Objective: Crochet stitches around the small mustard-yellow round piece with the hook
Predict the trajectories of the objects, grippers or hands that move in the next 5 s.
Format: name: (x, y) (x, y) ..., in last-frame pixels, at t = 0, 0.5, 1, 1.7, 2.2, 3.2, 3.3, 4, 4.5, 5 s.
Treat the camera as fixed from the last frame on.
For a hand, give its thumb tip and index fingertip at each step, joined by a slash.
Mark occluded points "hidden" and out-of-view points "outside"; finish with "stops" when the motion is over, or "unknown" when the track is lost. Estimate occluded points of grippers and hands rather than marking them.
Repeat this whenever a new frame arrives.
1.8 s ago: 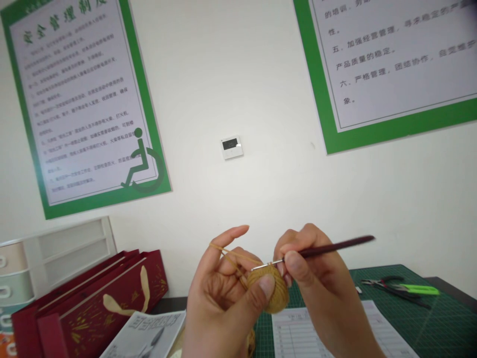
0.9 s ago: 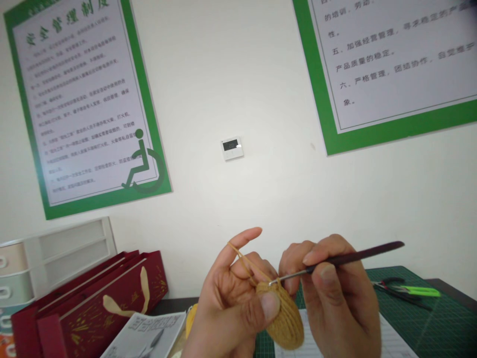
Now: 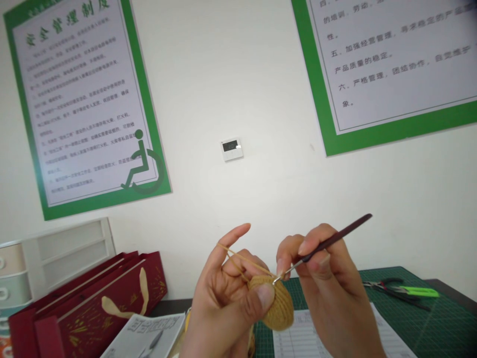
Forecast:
crochet hook with dark red handle: (322, 247) (360, 305) (301, 297) (288, 281) (326, 240) (328, 251) (313, 247) (331, 240) (366, 303) (357, 292)
mustard-yellow round crochet piece: (275, 302) (274, 295) (282, 303) (272, 292) (274, 294) (277, 315) (280, 308) (281, 292) (282, 293) (289, 299)
left hand: (276, 282)/(246, 225) (280, 276)/(242, 225) (283, 284)/(251, 227) (282, 277)/(245, 225) (278, 276)/(240, 225) (274, 290)/(258, 235) (276, 288)/(259, 238) (282, 274)/(257, 234) (284, 274)/(257, 234) (287, 281)/(259, 232)
right hand: (321, 253)/(308, 260) (318, 299)/(309, 291) (320, 317)/(306, 310) (294, 285)/(290, 298) (314, 239)/(303, 259) (327, 247)/(314, 265) (317, 239)/(308, 267) (321, 244)/(308, 250) (320, 290)/(310, 282) (313, 287)/(308, 288)

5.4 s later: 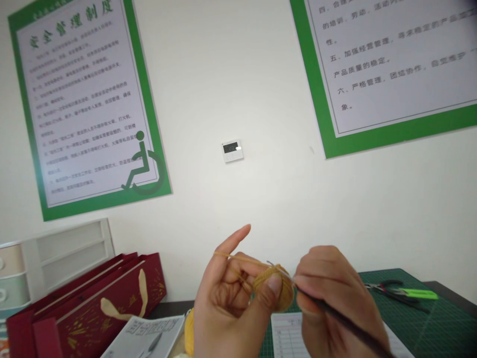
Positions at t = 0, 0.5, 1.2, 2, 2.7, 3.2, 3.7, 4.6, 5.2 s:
crochet hook with dark red handle: (329, 310) (303, 255) (311, 251) (335, 247) (351, 293) (334, 245) (326, 322) (321, 247) (362, 286)
mustard-yellow round crochet piece: (276, 287) (280, 295) (281, 313) (276, 293) (286, 303) (277, 295) (287, 310) (278, 285) (279, 284)
left hand: (281, 271)/(247, 228) (281, 280)/(256, 235) (280, 296)/(266, 254) (282, 276)/(264, 246) (283, 287)/(266, 238) (284, 281)/(265, 241) (290, 291)/(271, 238) (285, 277)/(268, 243) (289, 276)/(270, 246)
right hand: (299, 288)/(298, 289) (287, 248)/(290, 266) (313, 239)/(304, 264) (323, 254)/(310, 257) (305, 288)/(306, 284) (320, 243)/(309, 261) (294, 289)/(293, 291) (310, 251)/(298, 255) (317, 283)/(310, 278)

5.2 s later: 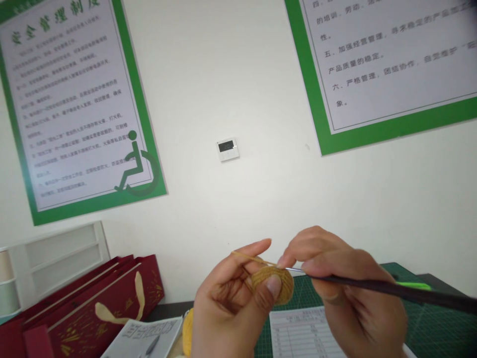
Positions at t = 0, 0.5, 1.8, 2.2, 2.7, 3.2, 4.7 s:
crochet hook with dark red handle: (361, 284) (359, 308) (356, 294) (311, 247) (316, 241) (348, 243) (310, 253)
mustard-yellow round crochet piece: (275, 284) (283, 295) (291, 314) (278, 301) (272, 286) (274, 293) (262, 284)
left hand: (286, 276)/(266, 245) (286, 287)/(265, 240) (291, 300)/(278, 240) (283, 297)/(275, 255) (279, 274)/(255, 238) (277, 276)/(258, 244) (276, 273)/(256, 242)
right hand: (314, 282)/(307, 277) (311, 296)/(310, 289) (315, 295)/(312, 290) (315, 239)/(307, 269) (304, 245)/(292, 252) (324, 253)/(311, 257) (285, 252)/(288, 265)

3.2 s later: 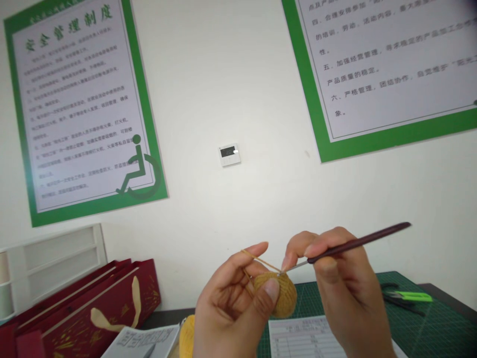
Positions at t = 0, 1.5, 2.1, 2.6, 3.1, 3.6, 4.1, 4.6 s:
crochet hook with dark red handle: (344, 248) (310, 257) (347, 256) (323, 254) (358, 259) (341, 314) (350, 311) (316, 257)
mustard-yellow round crochet piece: (278, 293) (267, 284) (285, 316) (275, 287) (274, 291) (285, 298) (274, 288) (268, 286)
left hand: (281, 277)/(262, 248) (280, 275)/(261, 246) (285, 299)/(279, 257) (284, 281)/(266, 247) (284, 281)/(264, 249) (289, 289)/(267, 245) (283, 277)/(255, 236) (279, 277)/(255, 241)
right hand: (323, 257)/(312, 260) (288, 256)/(291, 268) (340, 260)/(329, 272) (303, 259)/(297, 260) (325, 269)/(314, 266) (307, 298)/(305, 300) (309, 286)/(303, 287) (290, 254)/(291, 268)

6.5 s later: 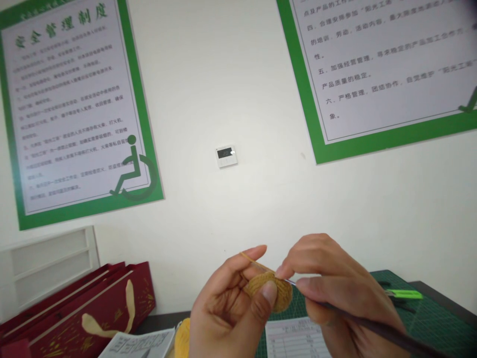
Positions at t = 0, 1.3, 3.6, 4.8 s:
crochet hook with dark red handle: (350, 317) (300, 308) (311, 319) (344, 303)
mustard-yellow round crochet piece: (271, 291) (278, 299) hidden (290, 316)
right hand: (308, 299)/(297, 296) (295, 322)/(295, 309) (286, 286)/(285, 300) (307, 293)/(303, 294)

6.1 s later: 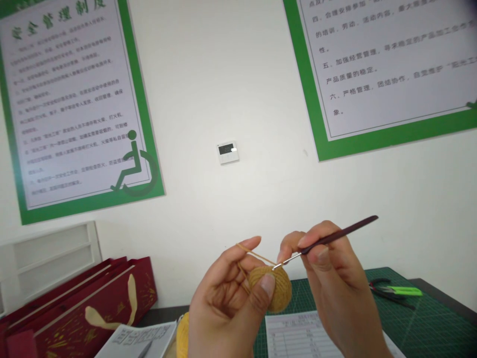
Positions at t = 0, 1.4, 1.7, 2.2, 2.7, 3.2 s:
crochet hook with dark red handle: (325, 241) (284, 277) (323, 243) (283, 265) (319, 250) (325, 243)
mustard-yellow round crochet piece: (272, 288) (268, 283) (271, 292) (271, 287) (278, 301) (272, 288)
left hand: (276, 270)/(256, 241) (278, 274)/(252, 234) (276, 274)/(255, 237) (279, 275)/(260, 235) (275, 282)/(268, 250) (275, 272)/(260, 244)
right hand: (317, 244)/(305, 251) (285, 285)/(285, 290) (318, 240)/(304, 260) (283, 279)/(282, 285) (323, 240)/(314, 266) (315, 248)/(303, 253)

